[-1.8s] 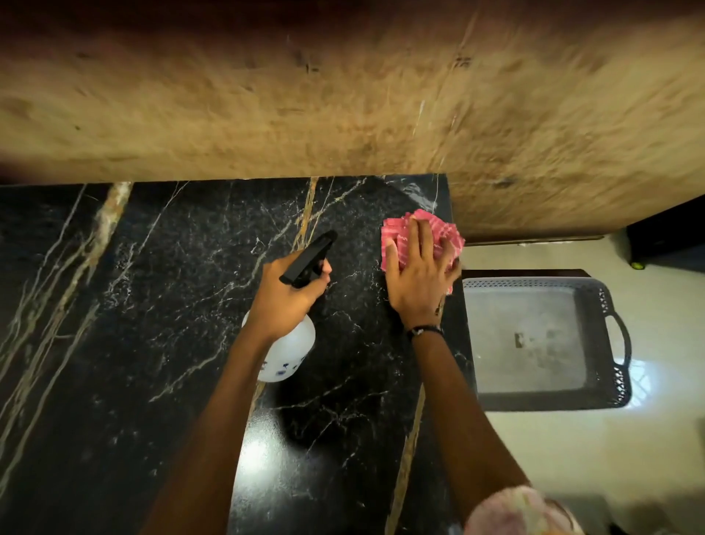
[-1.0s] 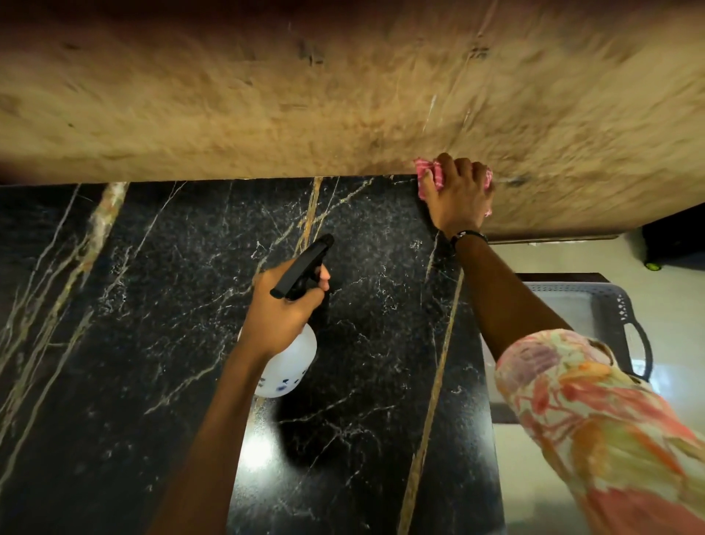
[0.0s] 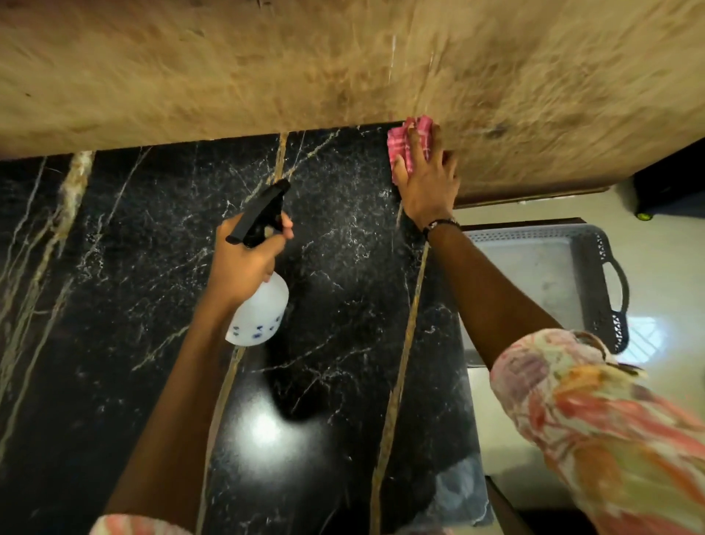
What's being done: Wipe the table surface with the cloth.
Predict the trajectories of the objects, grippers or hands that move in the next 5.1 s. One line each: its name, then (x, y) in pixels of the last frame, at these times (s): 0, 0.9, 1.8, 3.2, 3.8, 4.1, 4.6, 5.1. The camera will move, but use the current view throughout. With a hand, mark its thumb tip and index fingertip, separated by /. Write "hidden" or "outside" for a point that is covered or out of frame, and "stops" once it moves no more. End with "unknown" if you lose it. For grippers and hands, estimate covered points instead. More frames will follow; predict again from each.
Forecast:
pink checked cloth: (413, 149) (448, 336) (472, 493) (226, 521) (76, 532) outside outside outside
white spray bottle with black trigger: (257, 274) (339, 475) outside outside outside outside outside outside
left hand: (277, 236)/(290, 229) (368, 436)/(386, 428) outside outside outside outside outside outside
right hand: (397, 160)/(416, 133) (414, 355)/(432, 315) (454, 526)/(450, 478) outside outside outside outside outside

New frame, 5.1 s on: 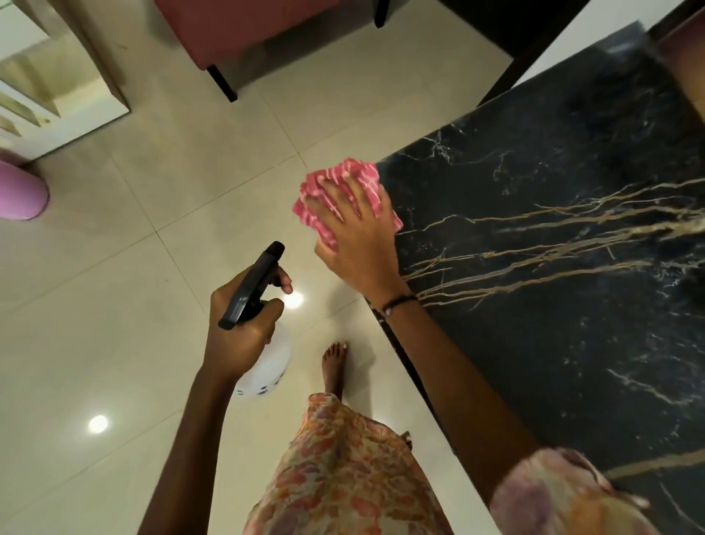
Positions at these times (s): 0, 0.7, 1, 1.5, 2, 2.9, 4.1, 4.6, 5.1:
pink checked cloth: (346, 203) (434, 146) (480, 124) (553, 84) (620, 47) outside (533, 247) (494, 276) (433, 274)
white spray bottle with black trigger: (256, 325) (290, 268) (330, 213) (445, 134) (528, 110) (554, 108) (464, 210) (369, 228) (323, 237)
left hand: (274, 308)/(288, 289) (310, 250)/(325, 230) (350, 190)/(369, 175) (473, 113)/(489, 102) (567, 96)/(584, 85) (578, 96)/(608, 86) (492, 196)/(531, 194) (405, 217)/(426, 215) (365, 224)/(387, 223)
right hand: (322, 235)/(317, 194) (398, 163)/(407, 133) (444, 130)/(454, 108) (521, 89)/(524, 69) (588, 56)/(600, 29) outside (502, 269)/(516, 236) (451, 265)/(483, 245) (398, 301)/(414, 266)

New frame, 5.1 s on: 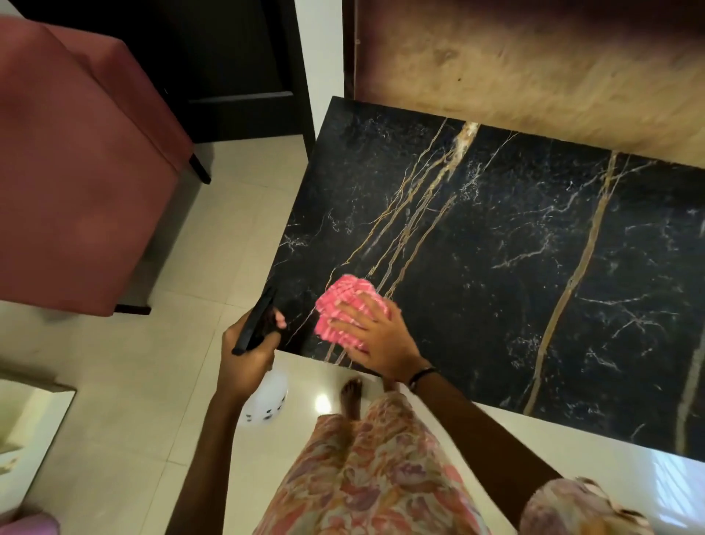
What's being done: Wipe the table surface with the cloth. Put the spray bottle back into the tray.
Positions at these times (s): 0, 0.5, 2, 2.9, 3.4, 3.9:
pink checked cloth: (351, 312) (380, 330) (375, 331) (375, 331) (375, 331) hidden
white spray bottle with black trigger: (259, 361) (311, 312) (327, 306) outside outside outside
left hand: (277, 331)/(284, 323) (317, 290)/(327, 276) (340, 308)/(331, 287) outside outside outside
right hand: (346, 346)/(337, 318) (351, 358)/(365, 320) (320, 331)/(335, 282) outside/(691, 360) outside outside

